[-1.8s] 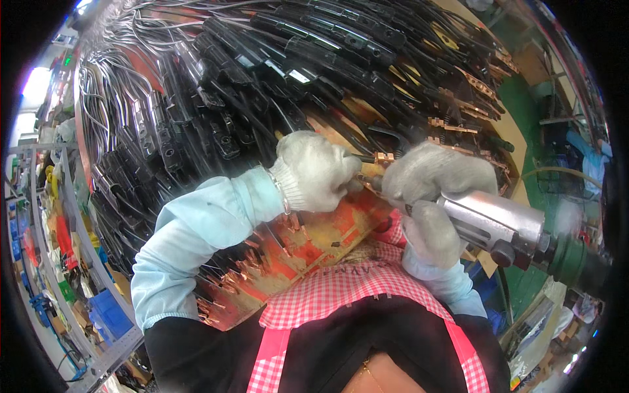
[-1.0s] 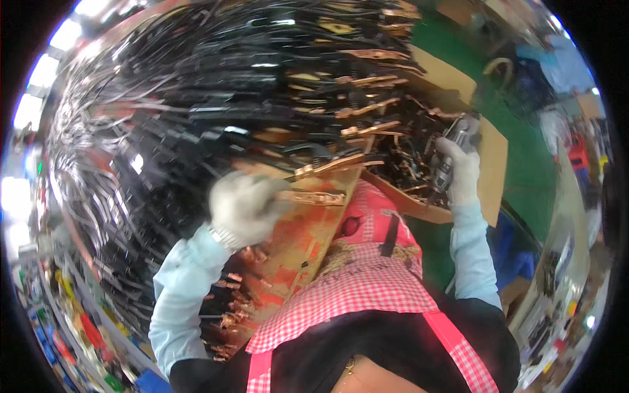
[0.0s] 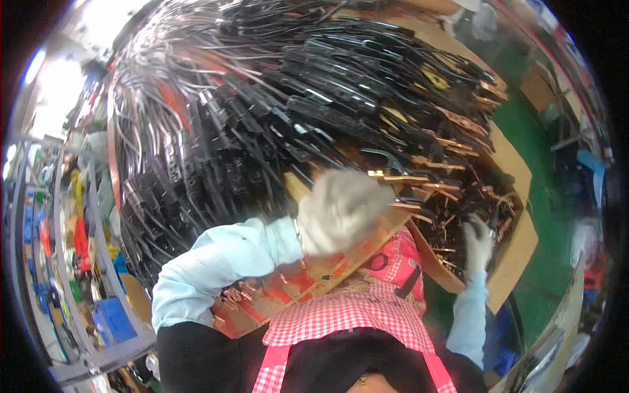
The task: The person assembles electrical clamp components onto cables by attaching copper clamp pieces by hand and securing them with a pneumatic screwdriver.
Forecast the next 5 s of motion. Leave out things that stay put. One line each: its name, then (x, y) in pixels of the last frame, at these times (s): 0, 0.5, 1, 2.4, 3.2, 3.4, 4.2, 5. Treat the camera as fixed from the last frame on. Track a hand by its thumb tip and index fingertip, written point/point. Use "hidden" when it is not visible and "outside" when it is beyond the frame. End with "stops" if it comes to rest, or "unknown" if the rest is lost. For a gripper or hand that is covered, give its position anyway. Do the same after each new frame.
copper clamp with black lever: hidden (507, 219) (500, 245) (361, 227) (350, 224) (352, 226) (358, 235) (351, 233)
black cable with copper tip: hidden hidden (293, 239) (347, 222) (338, 220) (336, 222) (347, 230) (343, 230)
left hand: (364, 221)/(386, 196) (333, 275)/(354, 263) (309, 233)/(314, 223) (337, 224)/(349, 216) (333, 220)/(332, 220) (335, 225)/(335, 230) (344, 232)/(343, 235) (342, 228)/(336, 233)
right hand: (466, 226)/(471, 216) (515, 219)/(519, 177) (518, 222)/(487, 235) (355, 238)/(364, 217) (341, 236)/(351, 219) (350, 242)/(348, 233) (353, 249)/(362, 223) (349, 247)/(351, 222)

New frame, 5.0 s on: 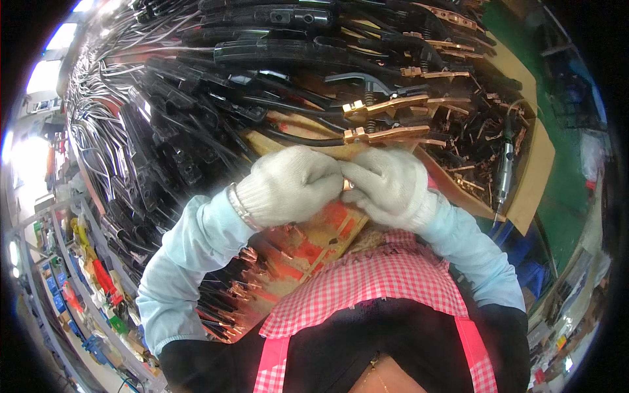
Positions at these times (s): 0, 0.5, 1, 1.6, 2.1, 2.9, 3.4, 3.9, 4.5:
copper clamp with black lever: (349, 185) (344, 183) (343, 182) (347, 185) (342, 184) (374, 187) (375, 185) (380, 162) (369, 162)
black cable with copper tip: (337, 184) (328, 184) (327, 184) (334, 184) (326, 186) (335, 181) (341, 182) (341, 163) (351, 165)
left hand: (335, 183)/(330, 190) (312, 192)/(312, 177) (317, 199)/(316, 183) (333, 185)/(329, 184) (310, 199)/(310, 183) (343, 197)/(331, 176) (347, 197)/(353, 162) (352, 177)/(341, 157) (356, 179)/(346, 160)
right hand: (351, 200)/(344, 172) (344, 197)/(341, 170) (345, 196)/(339, 169) (345, 197)/(346, 175) (341, 197)/(340, 173) (461, 157)/(478, 136) (497, 162)/(502, 164) (550, 167)/(520, 106) (422, 174)/(437, 108)

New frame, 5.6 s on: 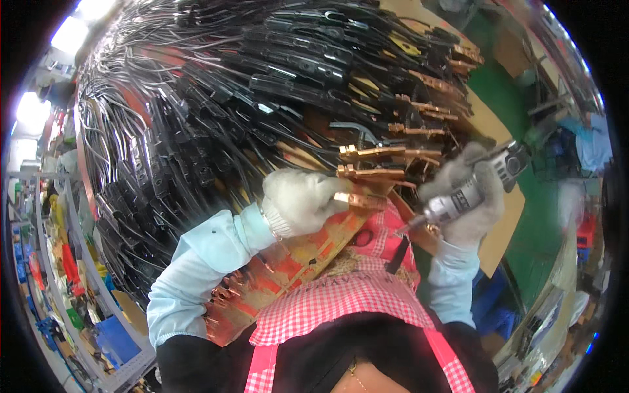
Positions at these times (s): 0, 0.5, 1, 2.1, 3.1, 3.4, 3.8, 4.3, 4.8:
silver pneumatic screwdriver: (472, 192) (471, 201) (462, 212) stops
copper clamp with black lever: (362, 200) (412, 142) stops
black cable with copper tip: (330, 196) (382, 149) (359, 144) stops
copper clamp with black lever: hidden hidden hidden hidden (426, 207) (428, 228) (338, 203) (330, 206) (325, 206)
black cable with copper tip: hidden hidden (274, 219) hidden (310, 201) (319, 195) (322, 199) (318, 204) (315, 203)
left hand: (337, 206)/(339, 188) (384, 170)/(392, 137) (262, 206)/(261, 187) (287, 196)/(302, 183) (300, 205)/(309, 197) (306, 200)/(315, 190) (309, 203)/(318, 193) (306, 208)/(312, 201) (308, 206)/(302, 206)
right hand: (478, 161)/(464, 149) (465, 206)/(471, 207) (364, 211)/(362, 199) (297, 213)/(300, 204) (431, 215)/(438, 199) (442, 216)/(424, 209) (331, 219)/(340, 195) (333, 220)/(332, 193) (326, 218)/(323, 193)

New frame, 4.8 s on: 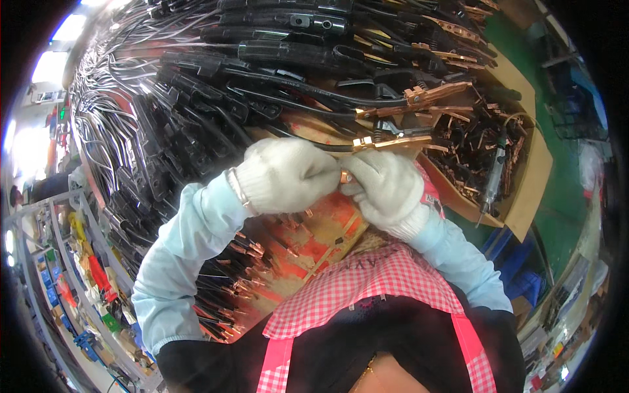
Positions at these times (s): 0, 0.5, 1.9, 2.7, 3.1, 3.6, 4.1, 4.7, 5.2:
silver pneumatic screwdriver: (494, 177) (494, 177) (499, 164) (506, 168) (517, 154) (500, 144) (501, 161) (506, 171) (502, 168)
copper clamp with black lever: (347, 177) (338, 179) (383, 178) (388, 170) (388, 160) (391, 162) (395, 164) (382, 165) (375, 166)
black cable with copper tip: (336, 176) (325, 179) (358, 172) (365, 162) (367, 156) (373, 156) (374, 158) (358, 162) (357, 166)
left hand: (328, 180)/(321, 180) (310, 188)/(315, 170) (350, 187)/(352, 168) (355, 181)/(343, 168) (360, 178)/(347, 164) (363, 170)/(352, 161) (357, 173)/(361, 160) (352, 177)/(347, 162) (352, 181)/(347, 163)
right hand: (350, 190)/(344, 163) (341, 194)/(336, 161) (488, 166)/(502, 163) (489, 163)/(485, 162) (543, 168)/(526, 110) (519, 126)/(496, 92) (534, 173)/(511, 90) (491, 164)/(493, 92) (445, 159)/(461, 110)

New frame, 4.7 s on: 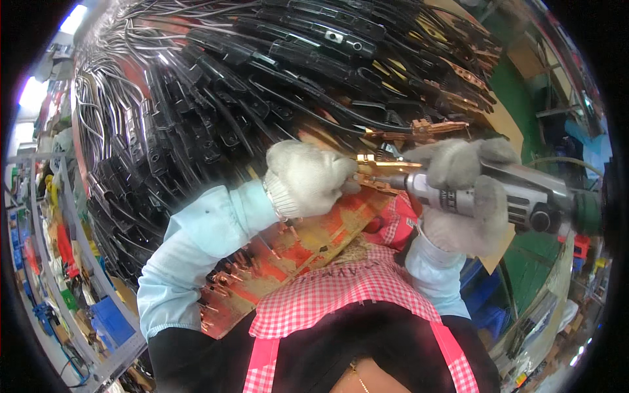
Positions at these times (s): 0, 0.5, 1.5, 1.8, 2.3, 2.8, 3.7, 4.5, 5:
silver pneumatic screwdriver: (491, 199) (486, 194) (475, 195) (487, 166) (485, 199) (477, 218) stops
copper clamp with black lever: (374, 183) (367, 182) (363, 179) (367, 181) (430, 123) (391, 174) (419, 155) (365, 180) (365, 180)
black cable with copper tip: (352, 177) (351, 180) (351, 179) (342, 175) (375, 114) (373, 155) hidden (313, 165) (313, 165)
copper clamp with black lever: hidden hidden hidden hidden hidden hidden hidden (524, 205) (358, 187)
left hand: (344, 190)/(341, 175) (344, 193)/(341, 175) (332, 190)/(365, 159) (341, 186)/(341, 171) (381, 127)/(390, 104) (365, 159)/(366, 140) (381, 145)/(396, 113) (290, 187)/(301, 173) (254, 183)/(244, 172)
right hand: (481, 191)/(491, 133) (440, 183)/(459, 144) (422, 209)/(441, 158) (478, 146)/(469, 123) (474, 203)/(478, 207) (430, 134)/(450, 121) (495, 188)/(499, 174) (525, 209)/(518, 202) (360, 203)/(358, 183)

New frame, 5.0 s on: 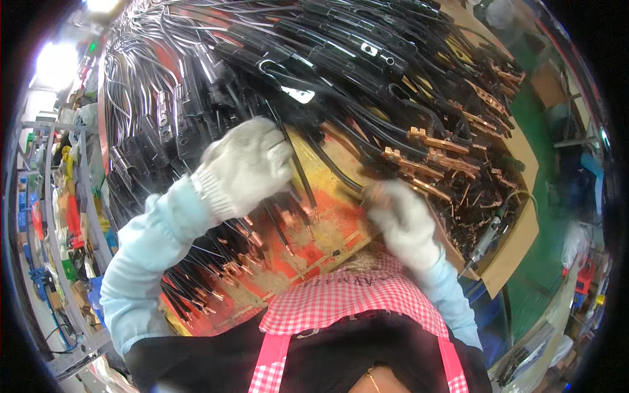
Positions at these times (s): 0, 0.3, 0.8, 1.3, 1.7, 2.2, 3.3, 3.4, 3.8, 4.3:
copper clamp with black lever: (375, 197) (382, 199) (398, 191) (364, 209) (351, 210) (344, 209) (341, 205) stops
black cable with copper tip: (306, 189) (307, 198) (342, 194) (351, 199) (342, 203) (337, 205) (330, 202) stops
left hand: (277, 182)/(269, 170) (286, 193)/(279, 174) (317, 194)/(329, 175) (333, 197)/(345, 190) (333, 204)/(332, 201) (328, 208)/(324, 207) (310, 208)/(310, 196) stops
right hand: (376, 213)/(376, 193) (376, 214)/(378, 197) (386, 200)/(400, 187) (355, 221)/(369, 204) (348, 223)/(360, 204) (339, 218)/(349, 200) (337, 214)/(348, 201) (337, 215)/(348, 202) (334, 214)/(348, 204) (335, 214)/(345, 198)

